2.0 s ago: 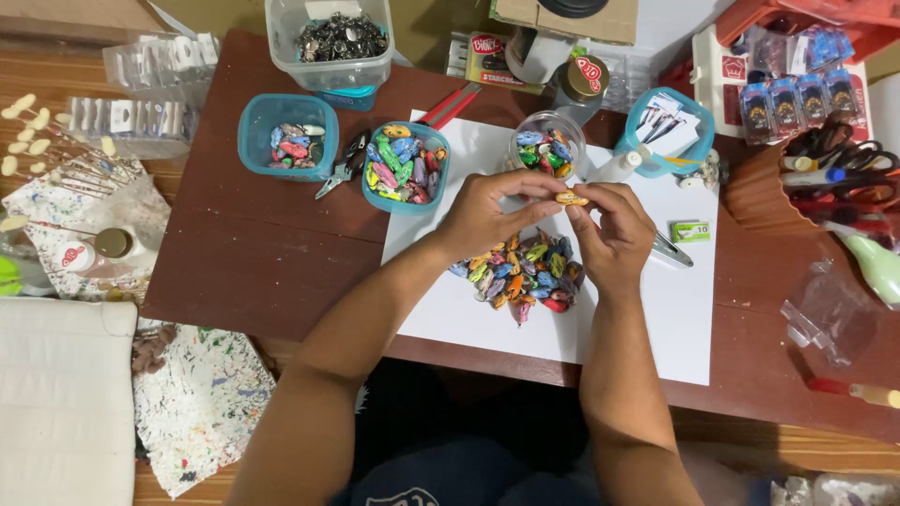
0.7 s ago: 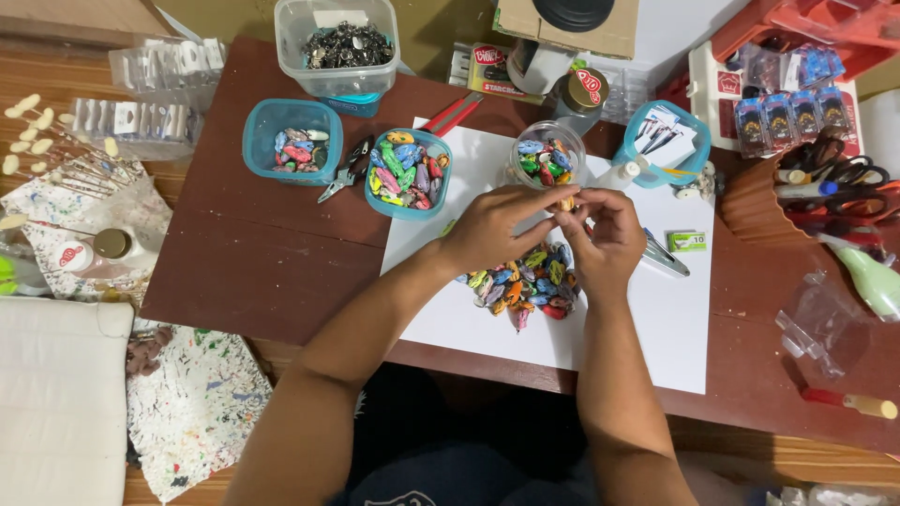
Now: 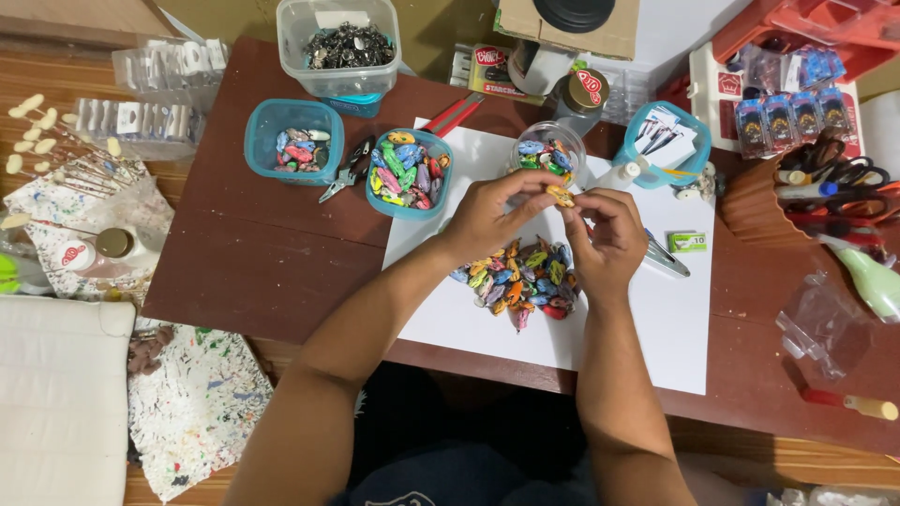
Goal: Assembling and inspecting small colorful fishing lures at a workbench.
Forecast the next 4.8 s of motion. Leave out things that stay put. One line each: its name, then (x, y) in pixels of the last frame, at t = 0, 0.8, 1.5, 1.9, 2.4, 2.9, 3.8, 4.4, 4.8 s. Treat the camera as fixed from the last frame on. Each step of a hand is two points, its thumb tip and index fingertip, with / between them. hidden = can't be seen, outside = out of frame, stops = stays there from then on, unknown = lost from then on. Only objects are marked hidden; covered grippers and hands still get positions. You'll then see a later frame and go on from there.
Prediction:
left hand: (547, 199)/(564, 175) (552, 197)/(568, 178) (551, 193)/(566, 176) (547, 201)/(556, 176) (556, 218)/(560, 170) (564, 216)/(561, 147) (560, 213)/(563, 145) (557, 203)/(570, 178) (556, 203)/(568, 180)
right hand: (567, 207)/(580, 196) (561, 216)/(589, 201) (557, 216)/(594, 200) (551, 213)/(580, 199) (545, 211)/(558, 178) (545, 208)/(565, 169) (557, 217)/(575, 177) (563, 206)/(587, 191) (578, 202)/(586, 192)

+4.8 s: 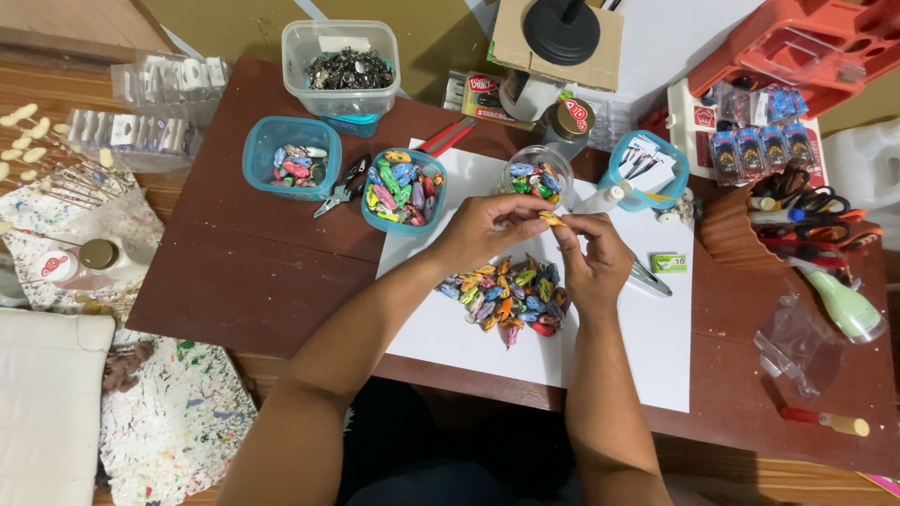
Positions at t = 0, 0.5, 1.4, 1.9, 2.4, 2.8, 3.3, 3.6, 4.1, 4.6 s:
orange-yellow fishing lure: (551, 219) (554, 220) (561, 167) (543, 162) stops
lime-green fishing lure: hidden hidden hidden hidden hidden hidden hidden (463, 247) (555, 220) (549, 221)
left hand: (539, 226)/(550, 205) (542, 223)/(552, 203) (486, 155)/(483, 133) (484, 155)/(482, 134) (479, 150)/(477, 129) (472, 156)/(472, 136) (466, 149)/(467, 134) (463, 147)/(462, 129) (553, 239)/(566, 199) (545, 219)/(554, 207)
right hand: (559, 225)/(567, 216) (556, 226)/(565, 214) (565, 175)/(571, 163) (555, 172)/(557, 166) (536, 204)/(533, 198) (498, 238)/(495, 225) (463, 263)/(457, 260) (464, 256)/(462, 241) (570, 222)/(575, 225) (544, 229)/(552, 209)

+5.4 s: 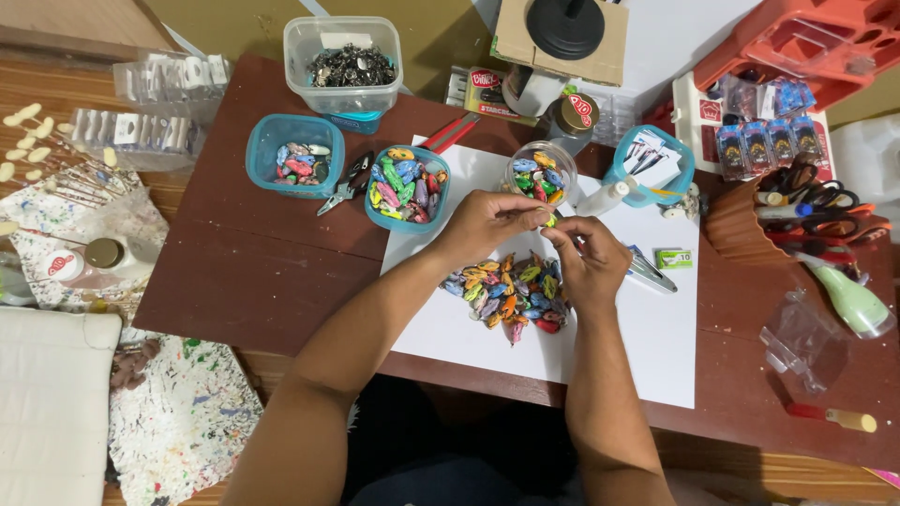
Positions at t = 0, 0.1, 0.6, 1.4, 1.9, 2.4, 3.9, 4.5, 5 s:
left hand: (547, 216)/(552, 206) (548, 217)/(552, 205) (549, 218)/(555, 208) (545, 217)/(552, 207) (544, 217)/(552, 206) (545, 218)/(551, 206) (543, 219)/(553, 210) (541, 222)/(543, 188) (541, 219)/(555, 209)
right hand: (543, 226)/(558, 226) (545, 227)/(559, 227) (549, 225)/(556, 206) (543, 228)/(559, 228) (542, 225)/(557, 228) (548, 225)/(561, 225) (541, 233)/(551, 221) (539, 233)/(551, 209) (543, 232)/(560, 222)

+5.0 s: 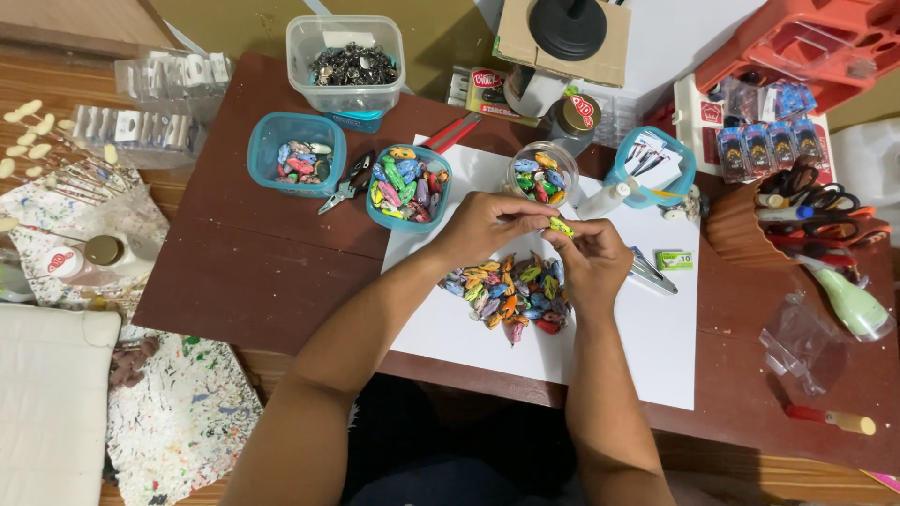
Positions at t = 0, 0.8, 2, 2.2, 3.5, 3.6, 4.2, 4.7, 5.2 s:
lime-green fishing lure: (561, 226) (550, 229) (557, 228) (556, 229) (562, 229) (562, 229) (554, 228) (558, 229) (582, 211)
left hand: (545, 217)/(559, 208) (540, 221)/(549, 223) (543, 228)/(558, 208) (545, 232)/(556, 211) (548, 239)/(550, 216) (549, 238)/(551, 213) (544, 229)/(547, 213) (540, 222)/(555, 215) (532, 197)/(536, 179)
right hand: (546, 231)/(564, 221) (536, 235)/(543, 232) (579, 230)/(574, 223) (552, 236)/(564, 215) (563, 234)/(571, 213) (562, 234)/(571, 214) (551, 235)/(557, 219) (555, 234)/(564, 218) (588, 223)/(593, 211)

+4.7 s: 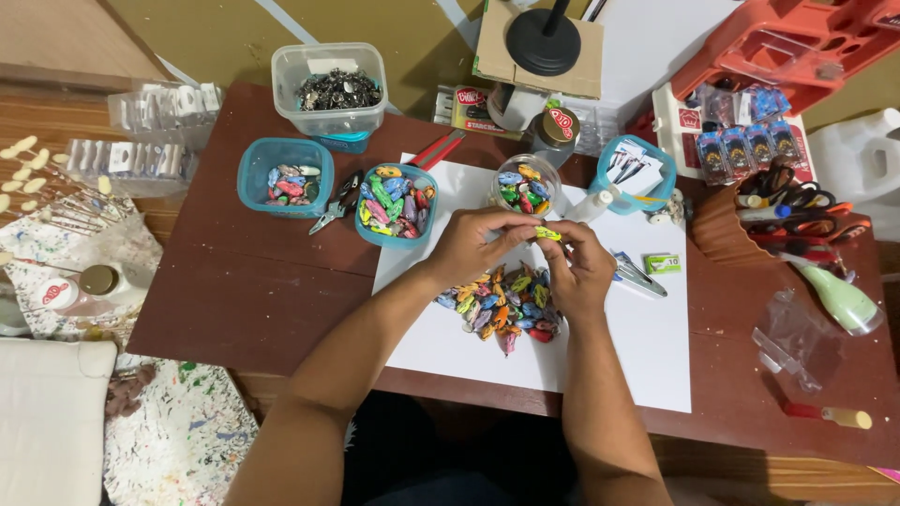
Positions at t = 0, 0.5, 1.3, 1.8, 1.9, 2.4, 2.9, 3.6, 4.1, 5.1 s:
lime-green fishing lure: (547, 233) (570, 214) (542, 200) stops
left hand: (527, 228)/(542, 220) (518, 204)/(521, 186) (504, 198)/(508, 175) (497, 196)/(504, 175) (497, 195)/(503, 177) (476, 261)/(480, 251) (476, 262)/(493, 256) (504, 269)/(534, 273) (521, 294)/(545, 291) (535, 300)/(553, 294)
right hand: (543, 239)/(551, 223) (576, 226)/(580, 214) (581, 216)/(592, 196) (595, 214)/(604, 200) (590, 213)/(602, 198) (601, 209)/(608, 198) (621, 206)/(633, 199) (593, 204)/(609, 196) (594, 227)/(603, 202) (595, 225)/(611, 206)

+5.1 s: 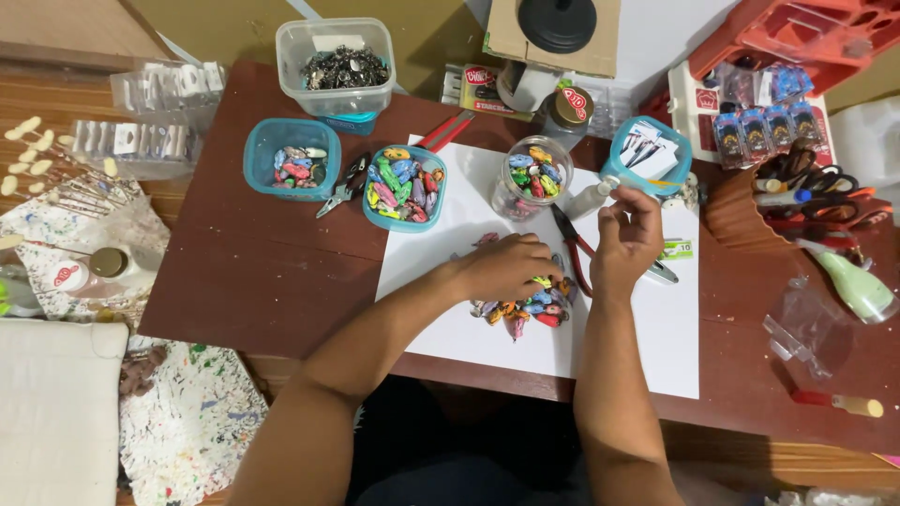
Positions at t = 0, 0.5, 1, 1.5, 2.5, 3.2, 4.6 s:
lime-green fishing lure: (543, 281) (544, 249) (545, 209) (554, 213) stops
left hand: (540, 286)/(558, 279) (555, 258)/(578, 250) (540, 204)/(557, 180) (547, 216)/(554, 194) stops
right hand: (603, 210)/(620, 191) (608, 205)/(627, 187) (536, 227)/(580, 200) (549, 217)/(558, 199) (544, 218)/(563, 211) stops

